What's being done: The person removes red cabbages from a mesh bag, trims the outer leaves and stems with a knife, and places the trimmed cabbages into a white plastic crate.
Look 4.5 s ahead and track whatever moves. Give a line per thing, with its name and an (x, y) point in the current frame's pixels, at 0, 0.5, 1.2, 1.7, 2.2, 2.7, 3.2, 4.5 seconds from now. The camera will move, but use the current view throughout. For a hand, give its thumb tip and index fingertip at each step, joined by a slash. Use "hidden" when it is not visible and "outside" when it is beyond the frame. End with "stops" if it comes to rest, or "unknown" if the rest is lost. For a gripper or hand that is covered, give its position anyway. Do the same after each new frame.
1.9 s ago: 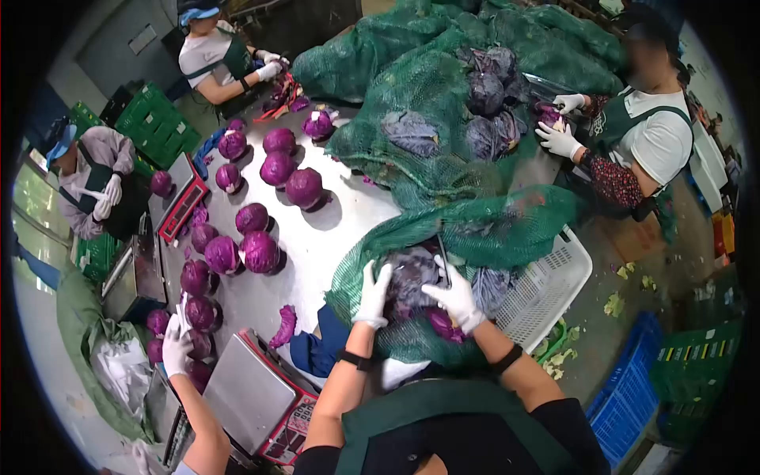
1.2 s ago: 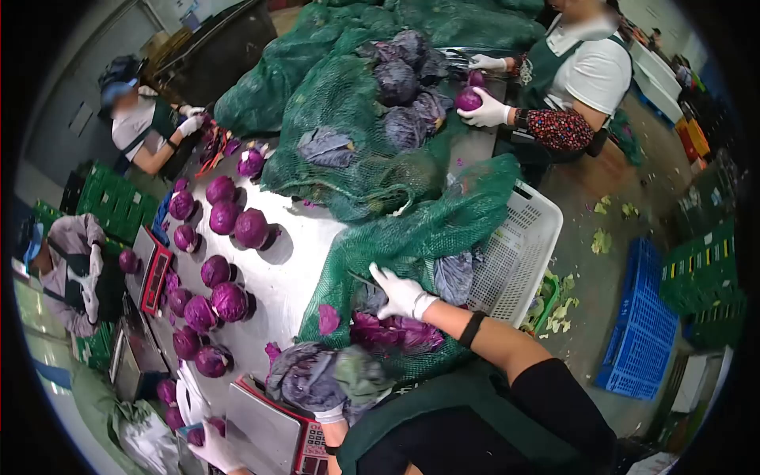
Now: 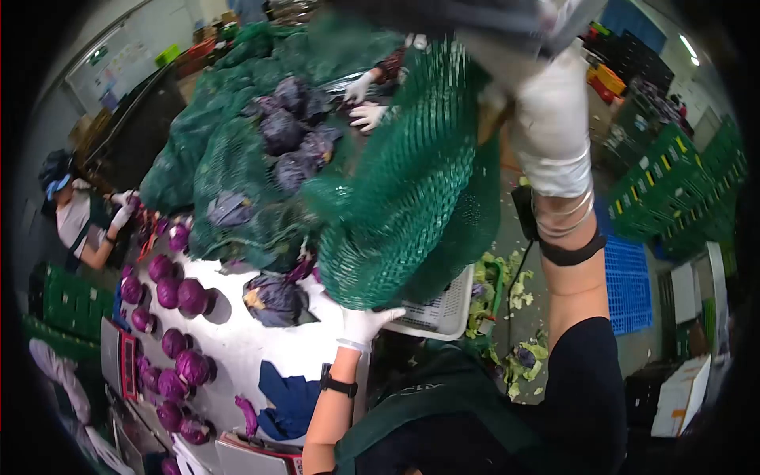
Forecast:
red cabbage: (274, 299) (274, 299) (274, 299) (274, 299) (274, 299) (268, 303) (284, 333) (338, 350)
green mesh bag: (401, 202) (545, 240) (525, 278) (535, 225) (488, 188) stops
knife with wooden handle: (489, 113) hidden hidden (575, 209) (537, 230) (459, 268) (330, 316) (368, 313)
left hand: (400, 313)/(381, 283) (539, 261)/(537, 250) (531, 262)/(526, 259) (476, 320)/(474, 315) (357, 399)/(348, 399) (271, 304)/(237, 315) (284, 340)/(256, 332) (363, 358)/(306, 352)
right hand: (462, 66)/(463, 24) (591, 188)/(580, 182) (571, 281)/(563, 279) (568, 188)/(565, 189) (528, 205)/(524, 200) (352, 311)/(342, 296) (317, 321)/(315, 312) (379, 312)/(364, 300)

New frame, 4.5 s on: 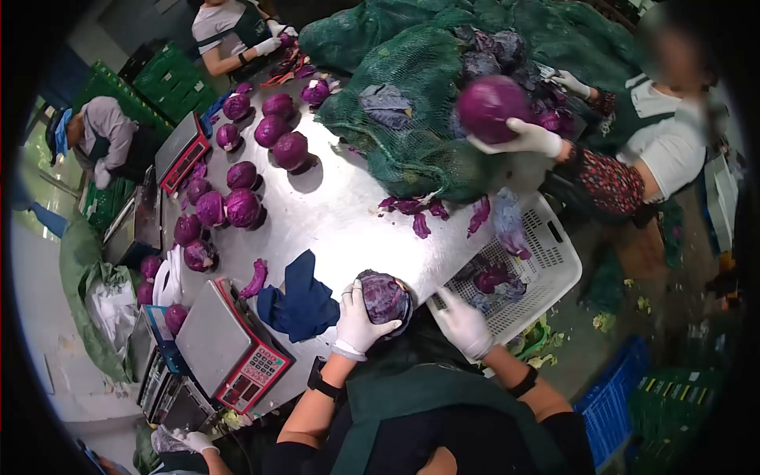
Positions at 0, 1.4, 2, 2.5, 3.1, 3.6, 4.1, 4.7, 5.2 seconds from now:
red cabbage: (382, 299) (386, 291) (371, 289) (375, 282) (369, 303) (365, 323) (301, 276) (279, 184) (232, 189)
knife with wooden handle: (437, 297) hidden hidden (390, 258) (397, 278) (403, 296) (379, 277) (464, 266) (514, 207)
left hand: (397, 326)/(356, 281) (393, 301)/(363, 275) (351, 286)/(341, 279) (376, 287)/(350, 263) (350, 323)/(343, 285) (326, 298)/(327, 289) (274, 284)/(294, 264) (318, 207)/(304, 183) (252, 187)/(250, 172)
right hand: (445, 304)/(444, 284) (410, 290)/(413, 267) (415, 284)/(414, 262) (397, 261)/(399, 256) (400, 269)/(399, 264) (393, 302)/(388, 292) (371, 288)/(368, 275) (459, 280)/(454, 265) (506, 221)/(509, 209)

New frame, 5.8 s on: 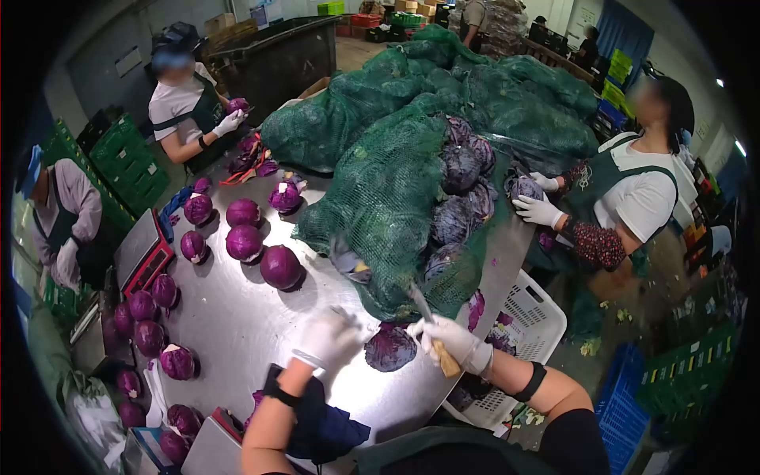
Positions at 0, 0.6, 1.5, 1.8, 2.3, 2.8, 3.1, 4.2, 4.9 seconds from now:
knife with wooden handle: (431, 324) (454, 325) (450, 345) (453, 369) (474, 309) (443, 331) (443, 341) (461, 406) (427, 407)
green mesh bag of cabbages: (398, 208) (398, 208) (414, 216) (404, 220) (403, 222) (408, 232) stops
red cabbage: hidden hidden (464, 379) (464, 379) (444, 355) (416, 354) (449, 369) (459, 435) (448, 433)
gray-purple cabbage leaf: (349, 261) (318, 306) stops
left hand: (356, 337)/(348, 322) (427, 401)/(419, 392) (417, 345)/(411, 346) (346, 339)/(345, 341) (358, 296)/(338, 281) (401, 378)/(382, 356) (394, 355)/(372, 336) (431, 442)/(391, 409) (416, 439)/(385, 404)
right hand: (421, 325)/(413, 332) (445, 327)/(437, 331) (453, 353)/(454, 352) (458, 380)/(458, 376) (470, 324)/(468, 315) (429, 348)/(428, 331) (427, 351)/(433, 328) (471, 415)/(466, 398) (429, 418)/(426, 406)

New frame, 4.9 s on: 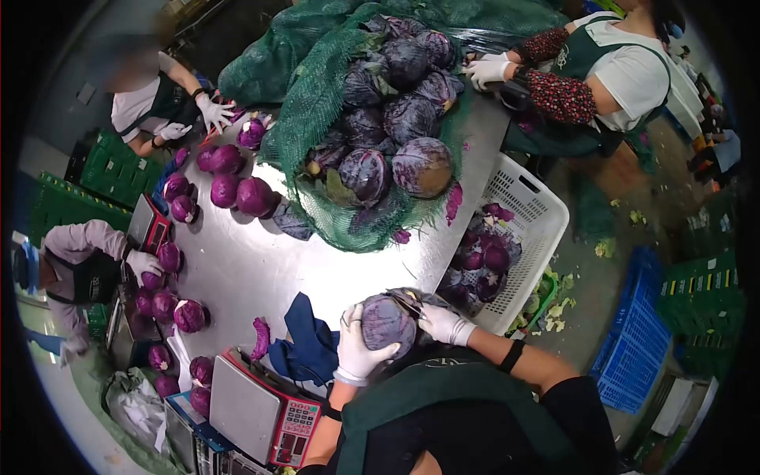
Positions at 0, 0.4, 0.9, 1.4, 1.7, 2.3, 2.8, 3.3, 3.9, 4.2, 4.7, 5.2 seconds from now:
knife with wooden handle: (413, 309) hidden hidden hidden (406, 292) (441, 264) hidden hidden (406, 281) (439, 246) (401, 277) (395, 291)
red cabbage: (387, 324) (382, 308) (368, 300) (368, 293) (376, 296) (380, 305) (387, 302) (395, 309) (400, 309) (387, 318) (379, 294) (375, 297)
cupped purple cabbage leaf: hidden hidden (410, 277) (435, 236) stops
left hand: (396, 344)/(358, 305) (381, 313)/(354, 286) (365, 307)/(350, 306) (389, 316)/(359, 275) (395, 305)/(360, 286) (383, 316)/(363, 293) (398, 310)/(364, 298) (405, 321)/(377, 296) (415, 335)/(395, 287) (390, 354)/(361, 314) (365, 302)/(344, 289) (378, 308)/(348, 288)
right hand: (416, 321)/(413, 308) (472, 253)/(473, 243) (424, 276)/(422, 262) (409, 299)/(408, 275) (404, 309)/(407, 275) (438, 266)/(438, 277) (412, 314)/(418, 279) (410, 315)/(414, 281) (421, 293)/(424, 282) (440, 264)/(445, 250) (404, 289)/(398, 270) (409, 264)/(407, 263)

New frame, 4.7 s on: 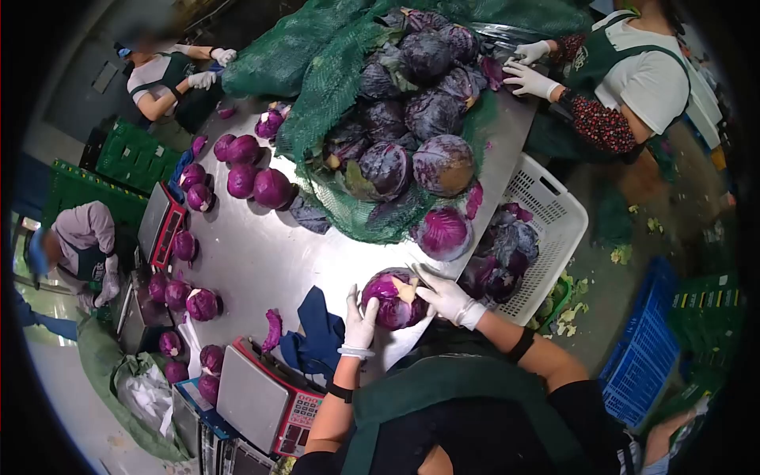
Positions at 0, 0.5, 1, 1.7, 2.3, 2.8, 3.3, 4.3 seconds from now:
knife with wooden handle: (417, 277) (410, 290) (403, 305) (389, 297) (388, 269) (445, 256) (388, 301) hidden
red cabbage: (394, 299) (395, 302) (400, 317) (358, 321) (361, 295) (339, 282) (359, 278) (272, 283)
left hand: (380, 300)/(359, 285) (392, 306)/(363, 284) (403, 345)/(383, 298) (349, 324)/(333, 308) (342, 319)/(334, 281) (302, 297)/(329, 270) (324, 292)/(353, 276) (268, 282)/(283, 267)
right hand: (420, 289)/(414, 269) (426, 263)/(424, 262) (414, 322)/(414, 294) (389, 319)/(390, 314) (385, 300)/(386, 286) (437, 299)/(434, 282) (393, 325)/(394, 325) (526, 294)/(523, 277)

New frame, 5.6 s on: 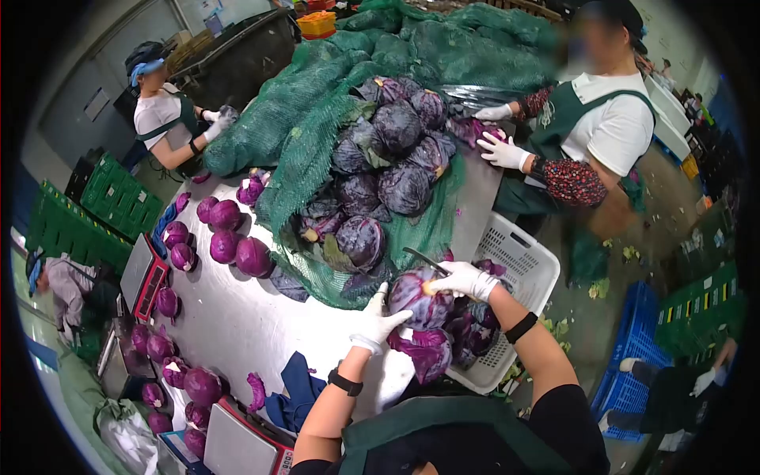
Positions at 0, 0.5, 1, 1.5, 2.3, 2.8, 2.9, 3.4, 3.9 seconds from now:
knife with wooden handle: (432, 264) (430, 304) (412, 342) (418, 331) (411, 322) (384, 344) (386, 340) (395, 320) (403, 301)
red cabbage: (419, 298) (398, 325) (386, 342) (394, 336) (361, 368) (373, 369) (371, 371) (373, 368) (379, 373)
left hand: (407, 312)/(378, 286) (397, 340)/(369, 305) (405, 360)/(358, 325) (414, 352)/(371, 315) (363, 395)/(324, 376) (371, 377)/(349, 350) (366, 380)/(347, 353) (375, 378)/(342, 354) (373, 392)/(343, 369)
right hand: (429, 288)/(432, 280) (420, 305)/(417, 311) (426, 363)/(425, 342) (424, 347)/(426, 343) (417, 339)/(413, 319) (387, 347)/(383, 340) (404, 323)/(401, 318) (390, 361)/(388, 344) (398, 317)/(405, 308)

